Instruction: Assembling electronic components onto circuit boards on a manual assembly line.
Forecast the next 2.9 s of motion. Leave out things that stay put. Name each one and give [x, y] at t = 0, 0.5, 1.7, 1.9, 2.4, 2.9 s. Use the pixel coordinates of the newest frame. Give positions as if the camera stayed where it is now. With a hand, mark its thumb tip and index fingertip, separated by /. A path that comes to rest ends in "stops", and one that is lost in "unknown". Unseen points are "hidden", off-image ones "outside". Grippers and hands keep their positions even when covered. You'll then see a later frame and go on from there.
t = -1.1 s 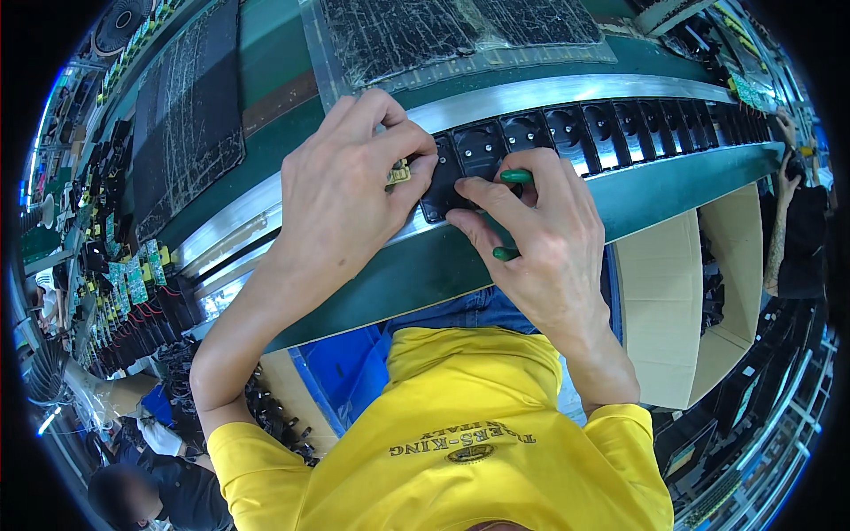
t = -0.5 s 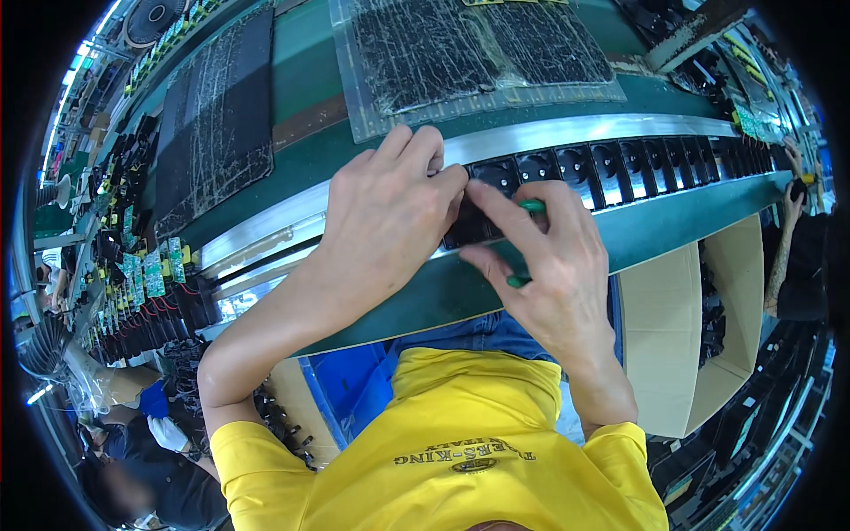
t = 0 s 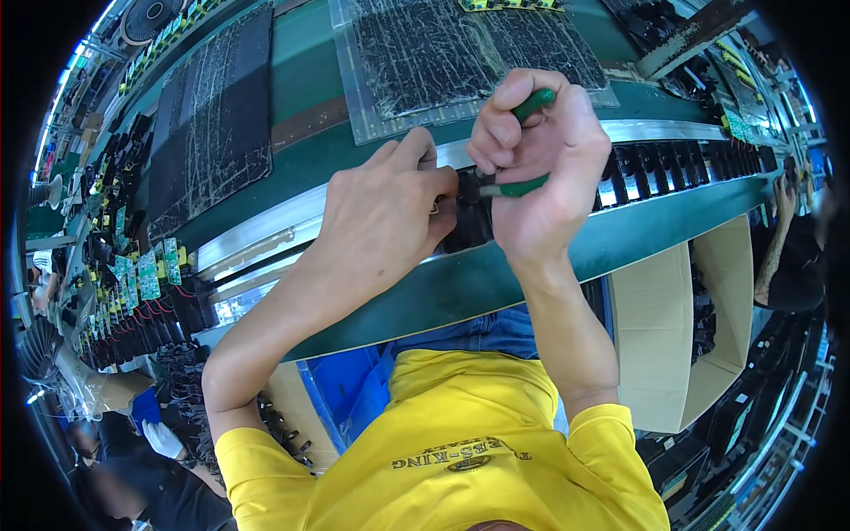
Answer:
green-handled pliers: [511, 179] [499, 187] [711, 177] [707, 175] [729, 207] [637, 188]
small circuit board with yellow components: hidden hidden [202, 239] [183, 243] stops
black plastic housing: [464, 219] [481, 216] [217, 297] [208, 296] [209, 302] hidden
row of black plastic housings: [616, 175] [616, 175] [595, 179] stops
small circuit board with yellow components: hidden hidden hidden hidden outside [528, 122]
left hand: [439, 206]/[433, 201] [445, 204]/[441, 195] [206, 301]/[222, 273] [195, 299]/[213, 266] [473, 16]/outside [537, 157]/[573, 63]
right hand: [559, 92]/[487, 92] [527, 88]/[499, 121] [694, 157]/[701, 166] [686, 155]/[693, 164] [702, 189]/[712, 178] [569, 218]/[571, 151]

